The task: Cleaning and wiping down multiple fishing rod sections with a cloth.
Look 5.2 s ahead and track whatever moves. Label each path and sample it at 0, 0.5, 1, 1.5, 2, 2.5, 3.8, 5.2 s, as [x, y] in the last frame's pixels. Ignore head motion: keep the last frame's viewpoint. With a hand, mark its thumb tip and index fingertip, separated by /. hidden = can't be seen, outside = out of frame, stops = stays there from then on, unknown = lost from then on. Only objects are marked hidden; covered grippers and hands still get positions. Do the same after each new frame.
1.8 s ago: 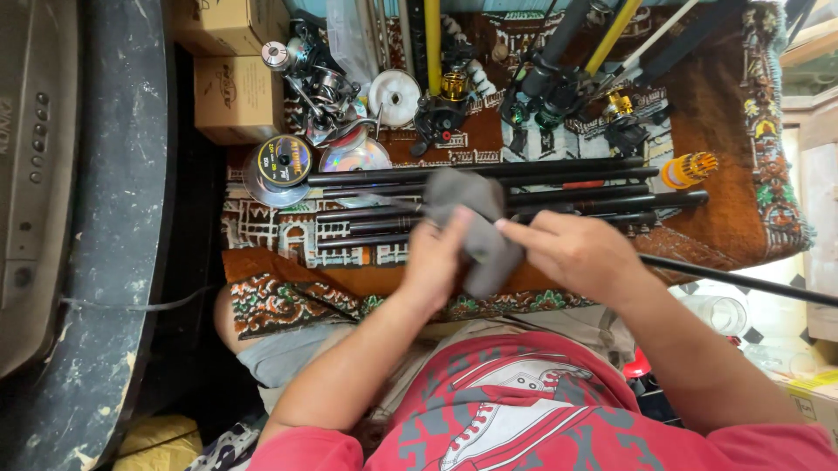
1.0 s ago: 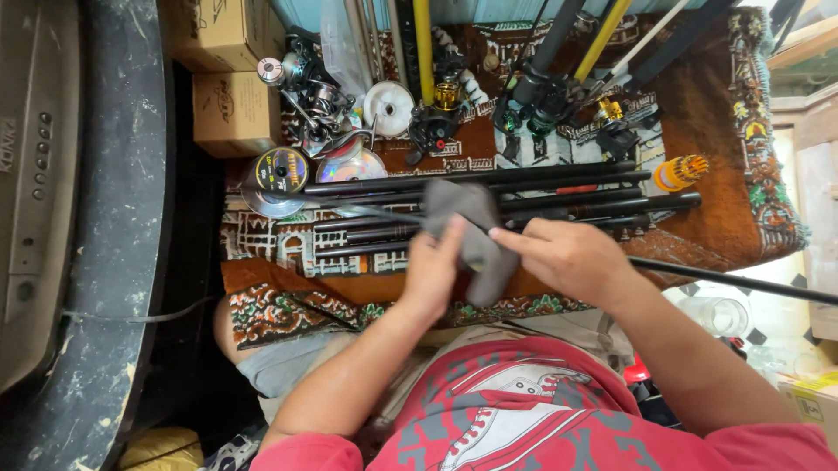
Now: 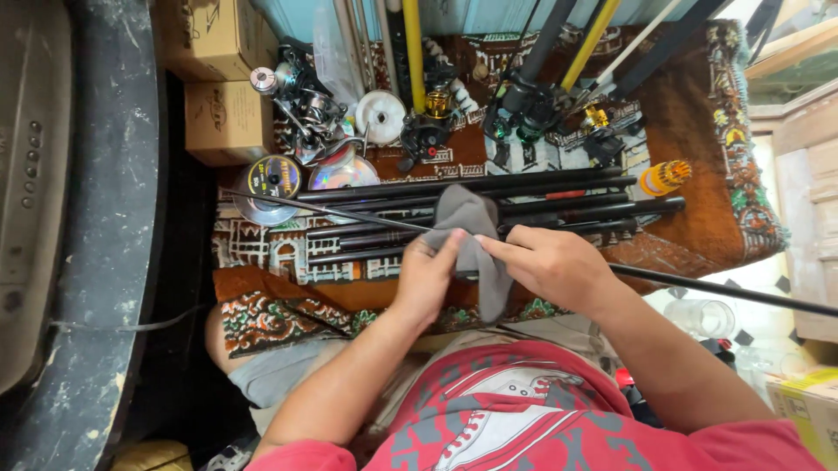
gray cloth: [471, 246] [456, 241] [451, 233] [461, 239] [480, 251] [487, 258] [475, 238] [455, 227]
thin black fishing rod section: [543, 255] [578, 257] [635, 262] [647, 270] [663, 282] [676, 283] [635, 271] [584, 234]
left hand: [468, 232]/[466, 231] [429, 216]/[430, 217] [421, 212]/[424, 219] [441, 224]/[444, 225] [475, 253]/[471, 217] [486, 271]/[483, 219] [456, 220]/[459, 217] [418, 209]/[432, 214]
right hand: [509, 254]/[478, 241] [515, 249]/[481, 232] [523, 249]/[493, 229] [520, 249]/[489, 237] [516, 251]/[486, 235] [511, 250]/[481, 235] [515, 255]/[493, 243] [501, 231]/[490, 219]

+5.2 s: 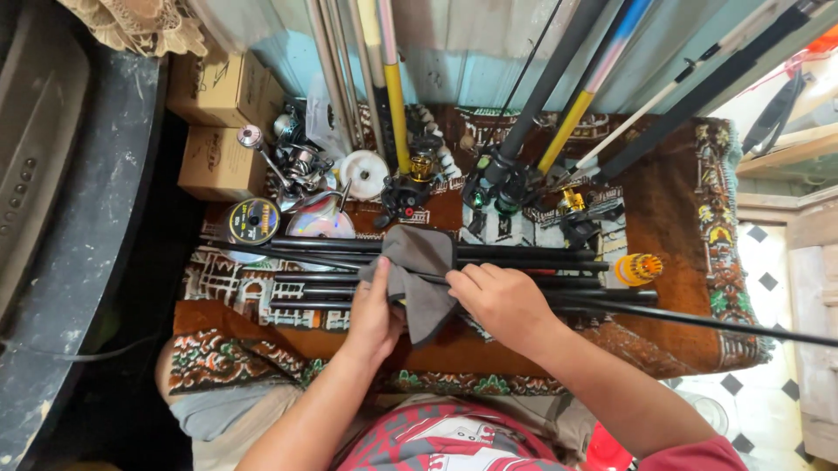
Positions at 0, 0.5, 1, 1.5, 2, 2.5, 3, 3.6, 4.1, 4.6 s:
gray cloth: [419, 275] [416, 259] [418, 269] [437, 274] [432, 281] [431, 281] [442, 284] [445, 284] [450, 279] [442, 275]
thin black fishing rod section: [530, 296] [525, 275] [520, 278] [529, 288] [521, 299] [553, 304] [594, 319] [629, 329] [593, 326] [580, 319]
left hand: [385, 255]/[400, 260] [393, 241]/[408, 247] [391, 260]/[395, 269] [429, 256]/[431, 265] [421, 275]/[417, 277] [408, 266]/[412, 267] [429, 277]/[418, 261] [425, 280]/[402, 261] [427, 287]/[411, 274] [428, 283]/[399, 261]
right hand: [454, 284]/[445, 271] [442, 265]/[437, 254] [444, 270]/[440, 264] [457, 285]/[455, 272] [455, 294]/[453, 280] [464, 297]/[464, 283] [472, 301]/[471, 287] [472, 300]/[475, 289] [462, 301]/[461, 289] [455, 294]/[454, 289]

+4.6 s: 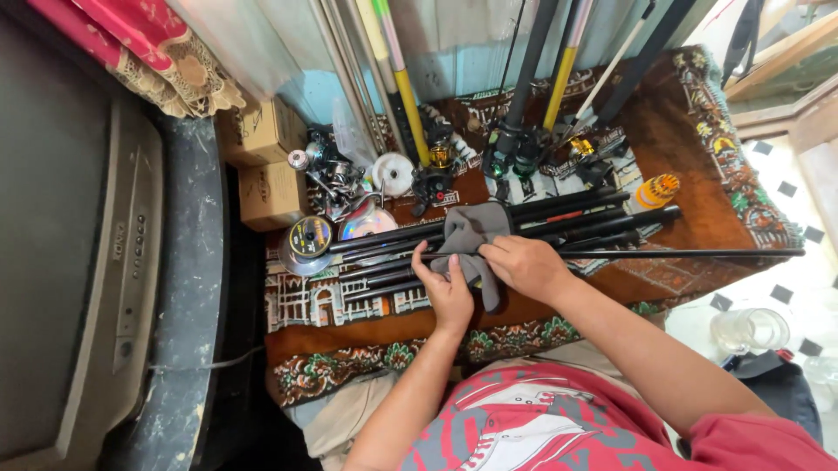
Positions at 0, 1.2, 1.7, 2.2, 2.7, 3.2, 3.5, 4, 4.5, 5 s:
gray cloth: [471, 246] [474, 247] [475, 246] [472, 244] [462, 239] [450, 241] [456, 254] [449, 253] [443, 258] [466, 264]
thin black fishing rod section: [609, 255] [645, 242] [644, 252] [632, 244] [588, 245] [528, 242] [521, 248] [517, 248] [525, 242] [564, 247]
left hand: [460, 257]/[429, 242] [444, 250]/[435, 248] [440, 245]/[435, 241] [433, 243]/[430, 238] [424, 229]/[430, 232] [413, 230]/[424, 232] [447, 239]/[455, 251] [432, 241]/[439, 247] [431, 243]/[432, 246] [460, 255]/[459, 257]
right hand: [486, 258]/[484, 254] [492, 256]/[492, 247] [513, 257]/[513, 246] [520, 249]/[522, 242] [498, 245]/[496, 235] [490, 247]/[487, 236] [477, 254]/[476, 244] [483, 253]/[481, 243] [484, 247]/[483, 240] [471, 255]/[471, 250]

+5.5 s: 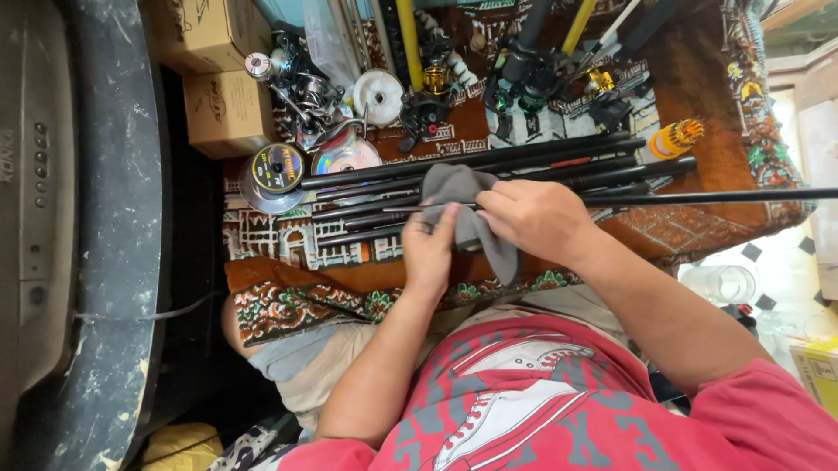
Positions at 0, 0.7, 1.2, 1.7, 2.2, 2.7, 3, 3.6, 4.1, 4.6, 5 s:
gray cloth: [466, 216] [463, 208] [458, 210] [419, 202] [417, 201] [427, 202] [449, 200] [471, 206] [465, 205] stops
thin black fishing rod section: [628, 200] [656, 201] [643, 194] [601, 182] [513, 194] [444, 197] [421, 208] [381, 249] [392, 214] [426, 218] [477, 206]
left hand: [457, 209]/[445, 200] [457, 215]/[433, 173] [452, 213]/[444, 191] [387, 189]/[384, 180] [410, 205]/[399, 188] [414, 195]/[408, 186] [442, 204]/[432, 193] [490, 230]/[473, 212] [470, 217]/[459, 202] [472, 215]/[458, 202] [451, 210]/[441, 199]
right hand: [482, 209]/[484, 204] [470, 210]/[470, 200] [469, 209]/[443, 202] [499, 208]/[503, 177] [535, 196]/[548, 173] [570, 179]/[590, 177] [525, 198]/[531, 189] [510, 205]/[502, 221] [533, 208]/[526, 229] [522, 208]/[508, 203] [559, 172]/[538, 175]

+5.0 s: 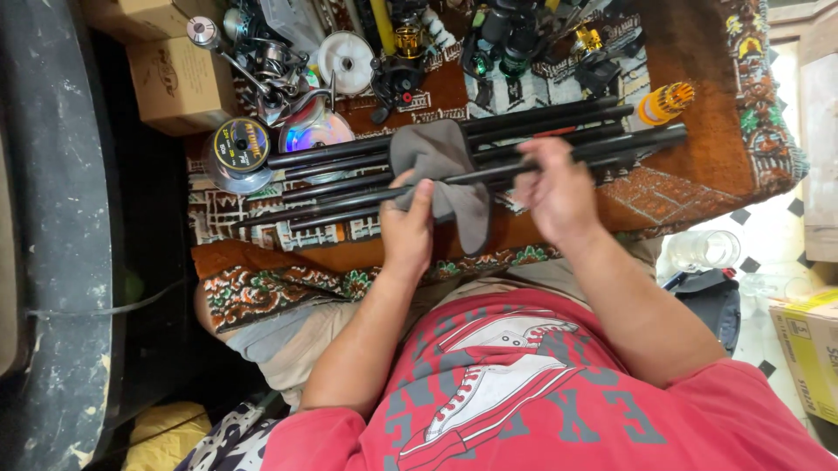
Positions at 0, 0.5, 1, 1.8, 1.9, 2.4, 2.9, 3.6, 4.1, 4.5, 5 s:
gray cloth: [443, 179] [434, 174] [425, 177] [400, 173] [405, 175] [407, 171] [444, 179] [443, 183] [450, 182] [416, 176] [424, 178]
thin black fishing rod section: [458, 181] [526, 157] [575, 151] [456, 164] [454, 167] [404, 174] [370, 200] [374, 191] [423, 199] [490, 160] [541, 158]
left hand: [431, 186]/[420, 174] [415, 174]/[409, 161] [403, 170]/[397, 158] [391, 173]/[383, 168] [396, 171]/[390, 174] [398, 168]/[390, 162] [457, 197]/[442, 181] [442, 186]/[430, 172] [467, 198]/[447, 180] [396, 164]/[388, 154] [414, 172]/[402, 159]
right hand: [545, 142]/[523, 145] [566, 130]/[545, 139] [572, 137]/[549, 143] [578, 127]/[539, 133] [574, 130]/[532, 139] [618, 124]/[632, 114] [523, 173]/[507, 200] [514, 183]/[518, 204] [508, 179]/[490, 179] [606, 116]/[576, 135] [526, 152]/[509, 149]

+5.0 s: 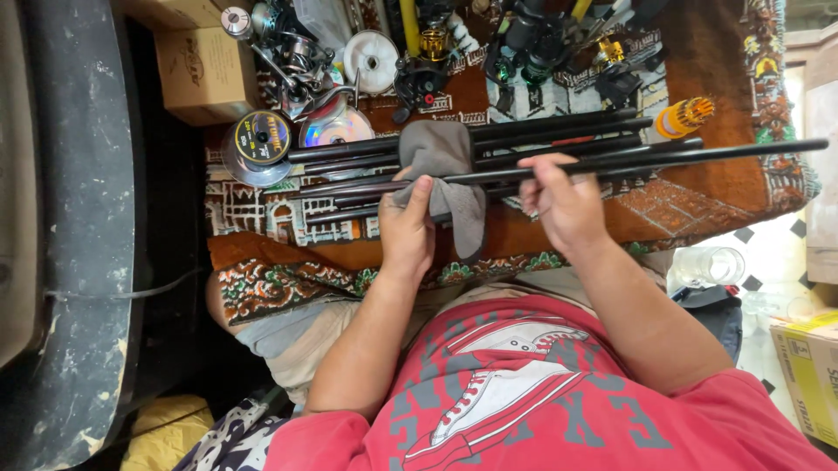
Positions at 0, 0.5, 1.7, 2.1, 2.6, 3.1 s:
gray cloth: [443, 182] [426, 179] [451, 184] [471, 195] [438, 188] [464, 195]
thin black fishing rod section: [557, 169] [594, 158] [415, 198] [366, 230] [414, 190] [454, 196]
left hand: [433, 176]/[422, 162] [424, 177]/[409, 164] [448, 188]/[434, 176] [495, 219]/[475, 199] [429, 178]/[420, 168] [458, 194]/[446, 182]
right hand: [542, 162]/[526, 158] [598, 138]/[571, 154] [582, 151]/[584, 147] [506, 200]/[497, 213] [607, 170]/[597, 177] [543, 188]/[526, 187]

